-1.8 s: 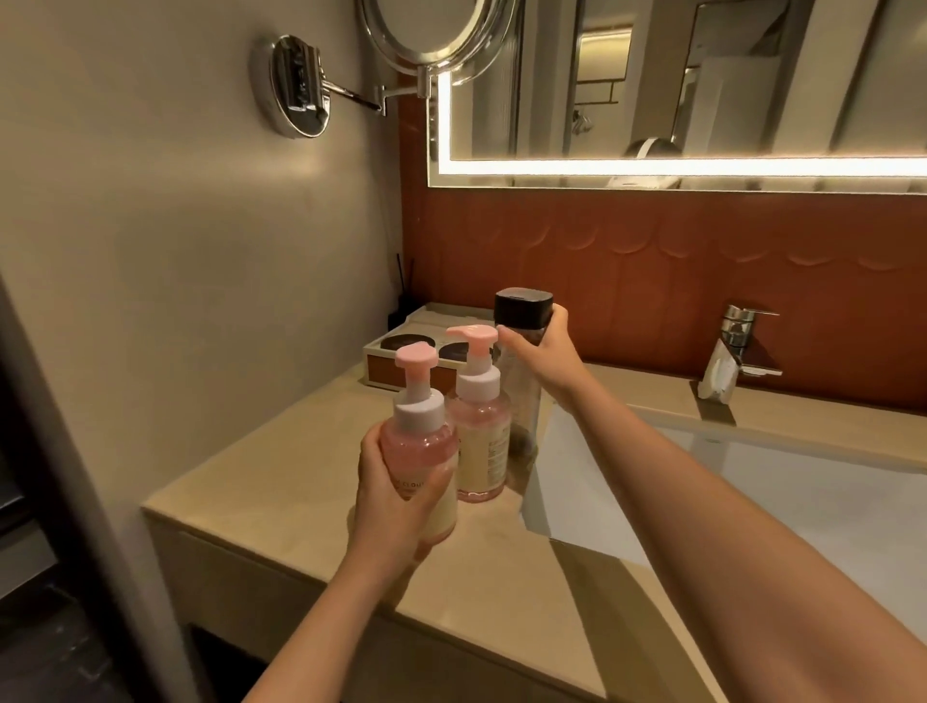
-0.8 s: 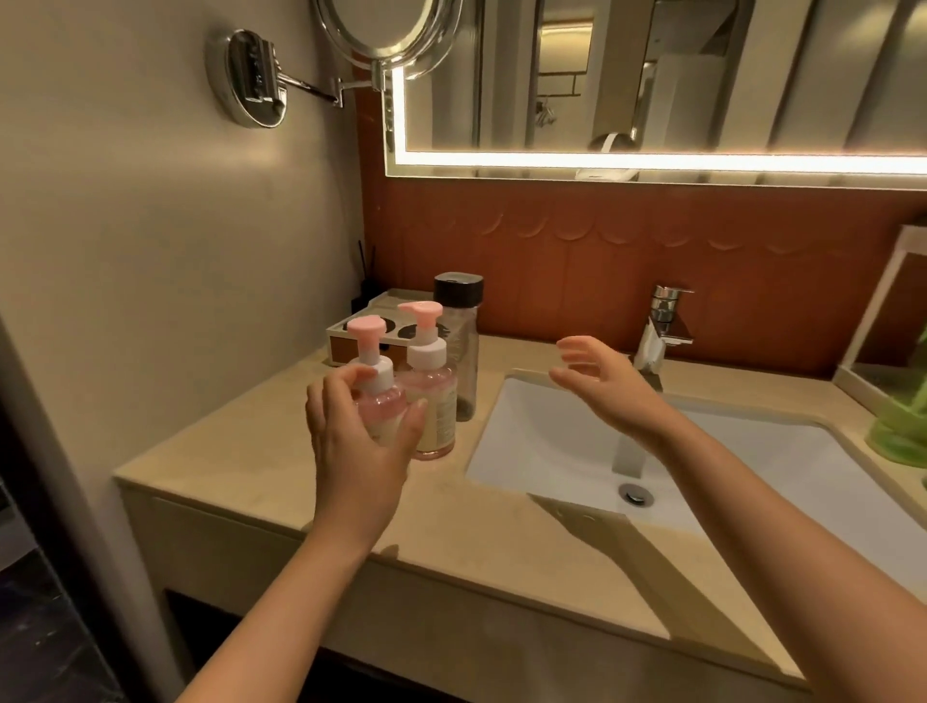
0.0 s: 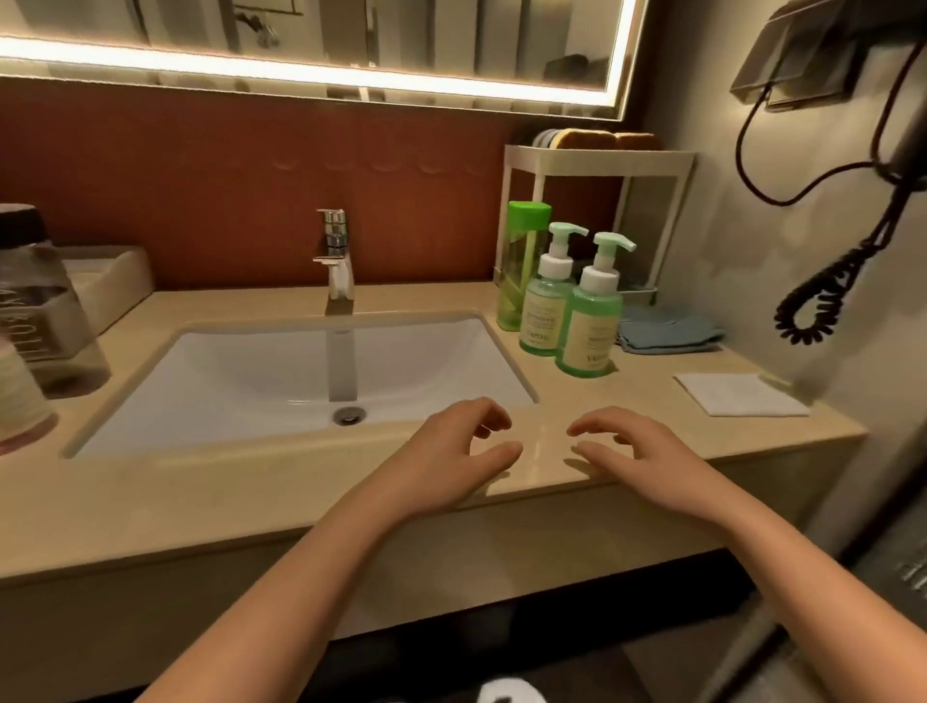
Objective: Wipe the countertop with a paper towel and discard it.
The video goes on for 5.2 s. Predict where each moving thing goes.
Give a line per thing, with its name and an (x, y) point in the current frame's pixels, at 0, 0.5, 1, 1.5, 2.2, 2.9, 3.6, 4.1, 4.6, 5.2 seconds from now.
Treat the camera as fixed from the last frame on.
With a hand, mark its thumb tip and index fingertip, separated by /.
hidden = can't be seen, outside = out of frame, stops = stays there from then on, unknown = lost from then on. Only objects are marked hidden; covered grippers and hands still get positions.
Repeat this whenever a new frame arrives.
white paper towel: (740, 394) (740, 394) (736, 389) (679, 397) (568, 394) (599, 381) (606, 358) (582, 425) (529, 411) (446, 457)
left hand: (523, 437)/(519, 416) (679, 431)/(667, 406) (759, 409)/(744, 373) (699, 431)/(672, 381) (560, 413)/(556, 385) (583, 394)/(573, 366) (595, 372)/(581, 349) (576, 449)/(557, 406) (518, 426)/(507, 390) (429, 481)/(421, 429)
right hand: (571, 443)/(557, 429) (735, 399)/(732, 377) (742, 399)/(736, 372) (675, 406)/(667, 376) (551, 413)/(547, 382) (590, 397)/(591, 371) (598, 374)/(598, 352) (569, 452)/(564, 409) (523, 423)/(520, 393) (436, 479)/(433, 429)

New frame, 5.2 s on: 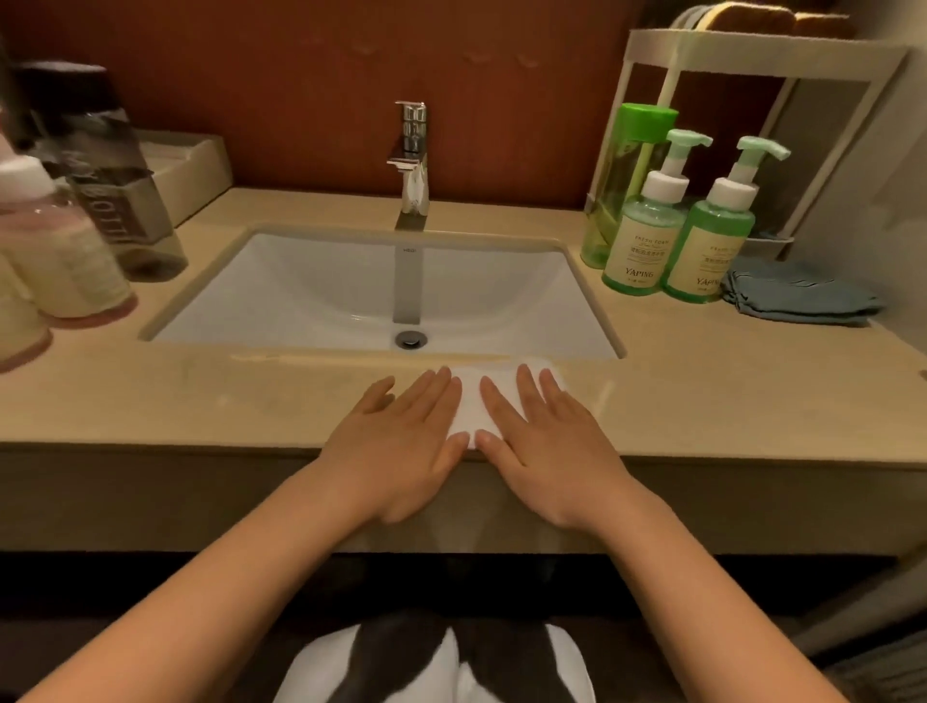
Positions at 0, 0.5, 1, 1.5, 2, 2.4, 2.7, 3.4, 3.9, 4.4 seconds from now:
pink pump bottle: (12, 319) (12, 319) (12, 319) outside outside outside outside outside stops
pink pump bottle: (58, 254) (58, 254) (58, 254) (58, 254) (58, 254) (58, 254) (58, 254) (30, 250) (2, 216) outside
white paper towel: (490, 403) (162, 402) outside outside outside outside (52, 389) (90, 386) (94, 308) (22, 362)
left hand: (467, 425)/(465, 366) (119, 436)/(127, 372) outside outside outside outside outside (71, 263)/outside (33, 240)/outside outside/(35, 328)
right hand: (475, 424)/(479, 367) (136, 440)/(138, 380) outside outside outside outside (21, 433)/(46, 365) (48, 430)/(89, 364) (24, 352)/(56, 298) outside

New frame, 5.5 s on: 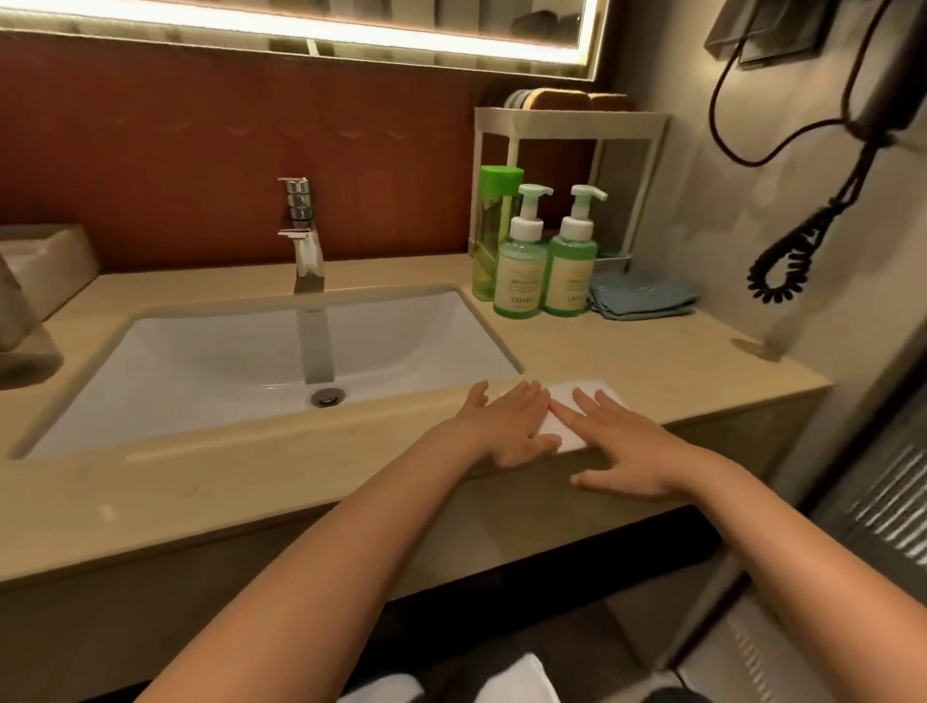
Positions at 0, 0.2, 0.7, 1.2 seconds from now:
white paper towel: (571, 416) (585, 424) (732, 576) outside
left hand: (561, 439)/(547, 382) (550, 462)/(569, 400) (686, 537)/(669, 561) (697, 698)/(693, 682)
right hand: (564, 469)/(548, 393) (619, 453)/(583, 402) (763, 572)/(761, 582) outside

